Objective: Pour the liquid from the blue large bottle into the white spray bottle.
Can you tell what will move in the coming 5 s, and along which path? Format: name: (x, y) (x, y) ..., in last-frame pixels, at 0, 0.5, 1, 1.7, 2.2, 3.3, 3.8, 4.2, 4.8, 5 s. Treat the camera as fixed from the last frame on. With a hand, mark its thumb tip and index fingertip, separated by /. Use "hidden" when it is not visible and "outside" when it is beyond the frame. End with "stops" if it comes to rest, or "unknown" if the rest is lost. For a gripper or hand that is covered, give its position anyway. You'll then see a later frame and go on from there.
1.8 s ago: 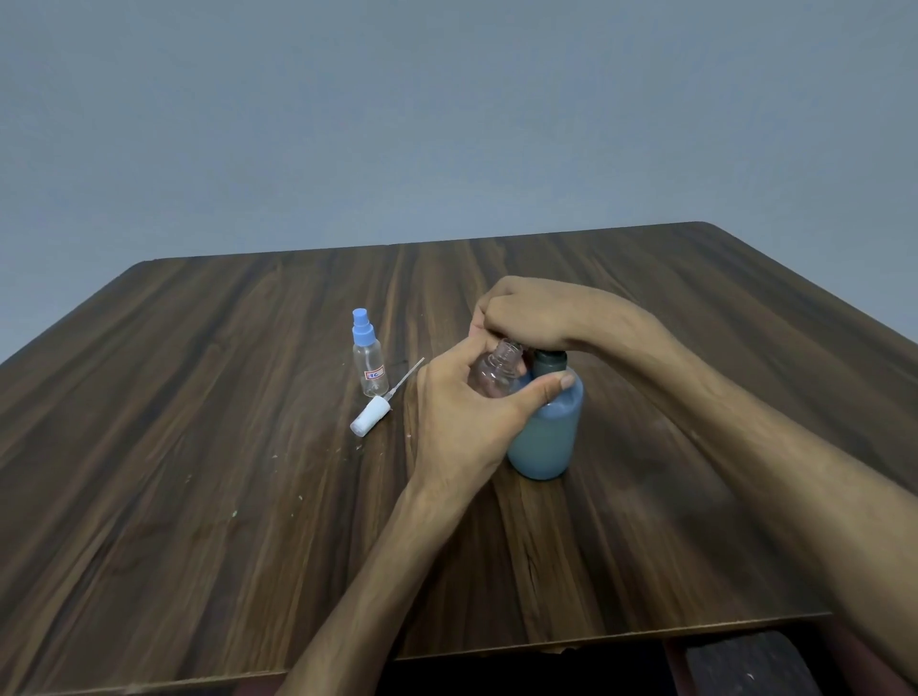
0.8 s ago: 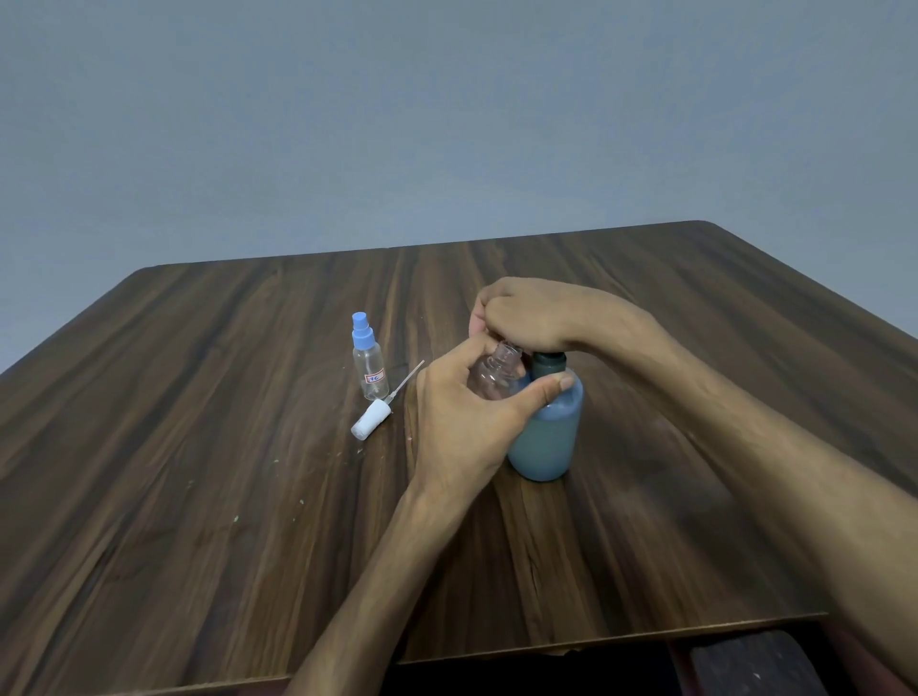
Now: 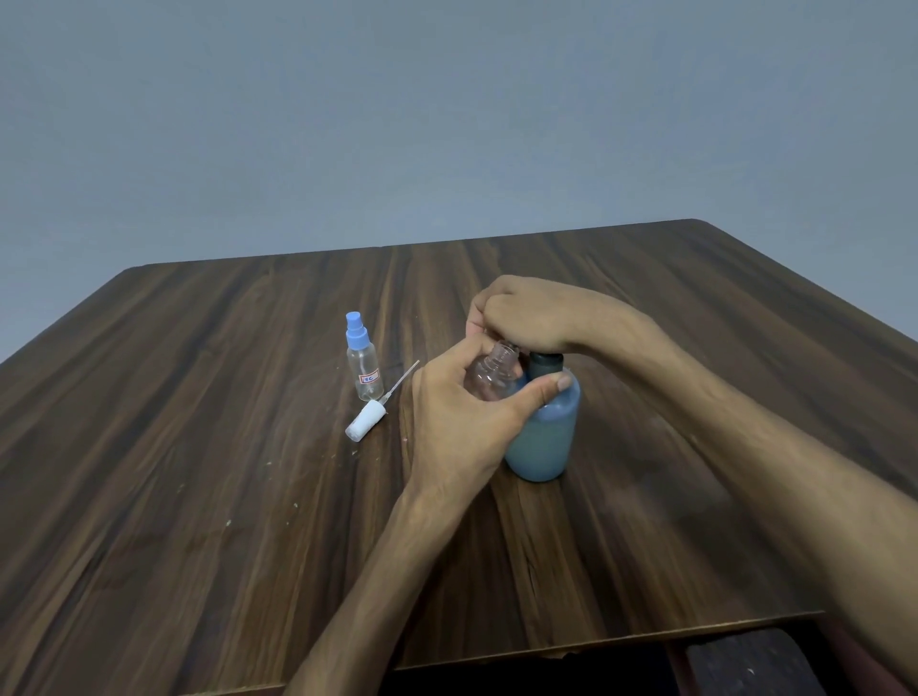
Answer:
right hand: (496, 320)/(477, 347) (494, 315)/(479, 347) (489, 309)/(472, 338) (495, 320)/(484, 350) (492, 308)/(467, 337) (482, 307)/(474, 333) (480, 284)/(472, 308) (479, 295)/(473, 314) (481, 296)/(475, 320) (478, 290)/(473, 312)

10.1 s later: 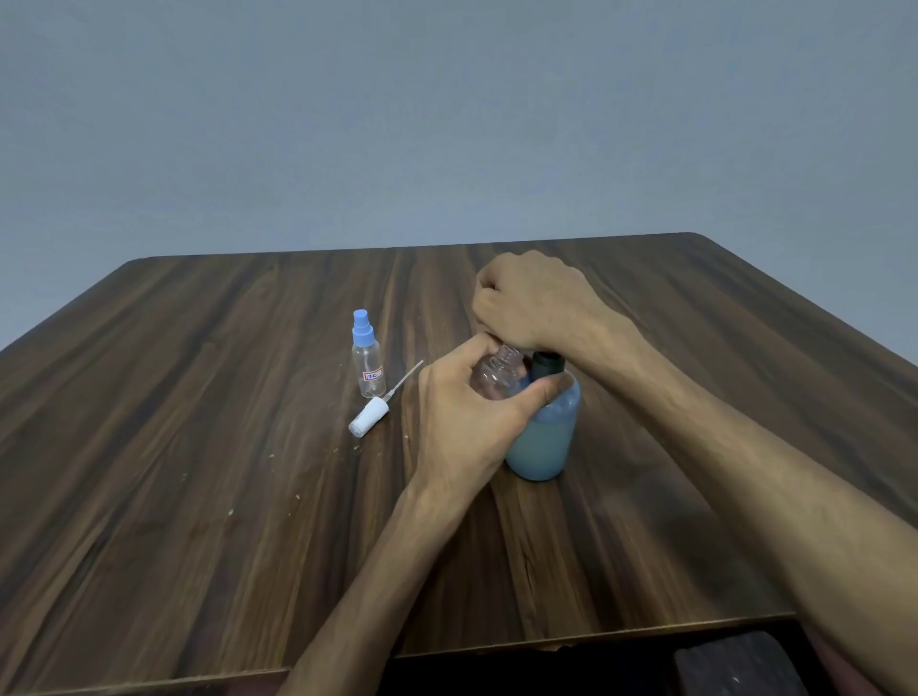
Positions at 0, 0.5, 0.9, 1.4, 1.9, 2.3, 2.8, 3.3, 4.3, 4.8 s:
right hand: (487, 294)/(488, 316) (487, 292)/(484, 315) (487, 297)/(486, 320) (489, 291)/(490, 314) (490, 281)/(487, 304) (488, 295)/(485, 314) (489, 284)/(486, 304) (490, 280)/(485, 299) (495, 283)/(494, 304) (498, 292)/(510, 305)

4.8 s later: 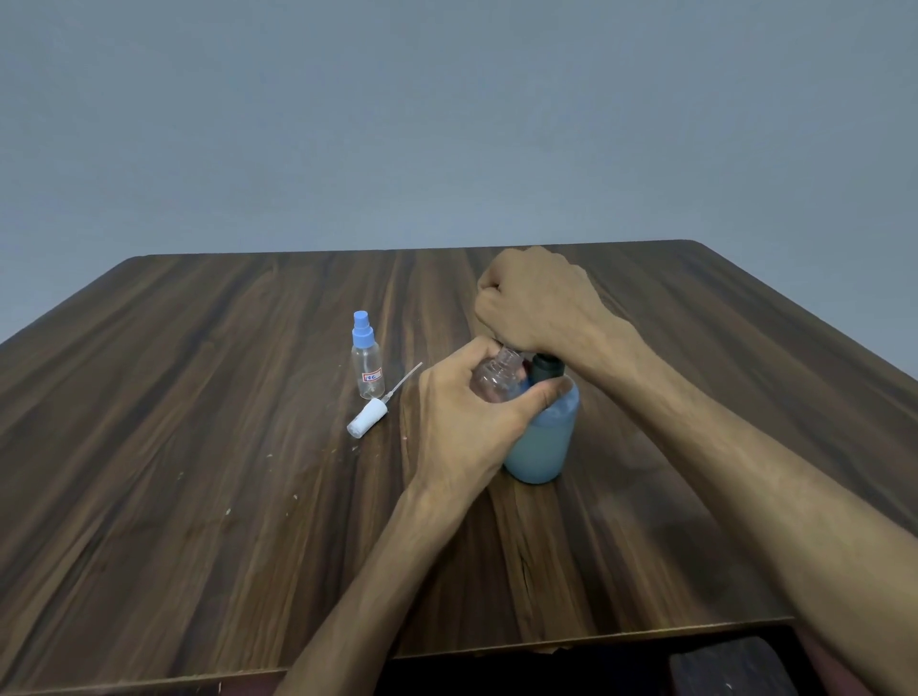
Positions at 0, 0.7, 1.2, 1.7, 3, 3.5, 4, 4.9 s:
right hand: (499, 296)/(511, 309) (499, 291)/(501, 308) (495, 298)/(496, 319) (498, 283)/(495, 300) (493, 282)/(490, 298) (492, 276)/(491, 298) (494, 262)/(488, 285) (495, 270)/(489, 289)

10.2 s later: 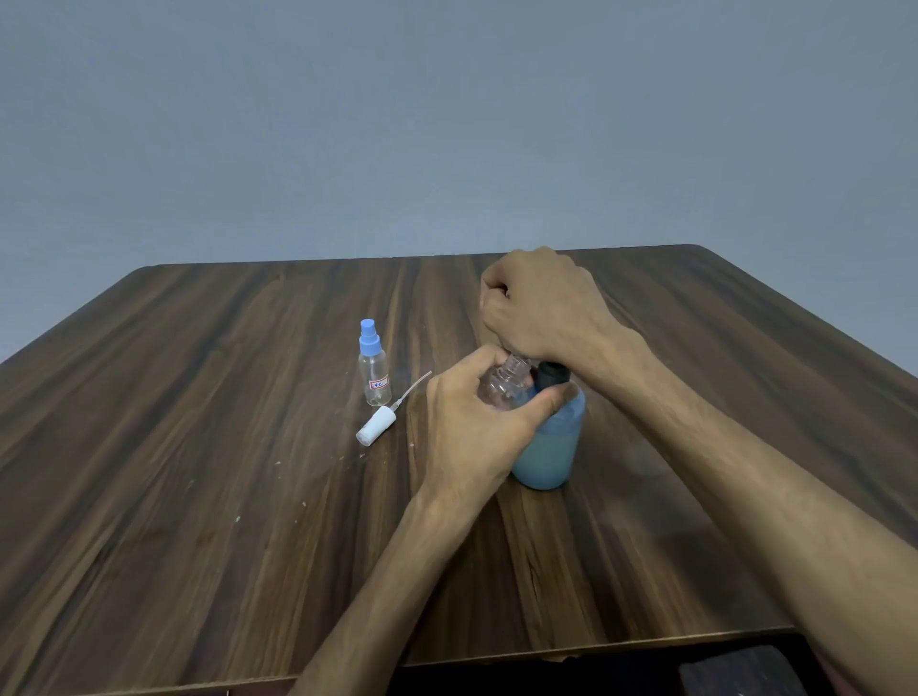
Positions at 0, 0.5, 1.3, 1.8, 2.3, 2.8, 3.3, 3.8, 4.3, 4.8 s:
white spray nozzle with dip tube: (379, 423) (379, 427) (380, 425) (380, 425) (380, 425) (380, 425) (380, 425) (387, 428) (396, 435) (404, 439)
right hand: (504, 293)/(506, 312) (502, 286)/(498, 304) (498, 294)/(495, 314) (494, 302)/(490, 323) (500, 289)/(494, 306) (492, 303)/(487, 323) (496, 296)/(489, 314) (499, 297)/(492, 314) (498, 303)/(488, 326) (506, 278)/(513, 298)

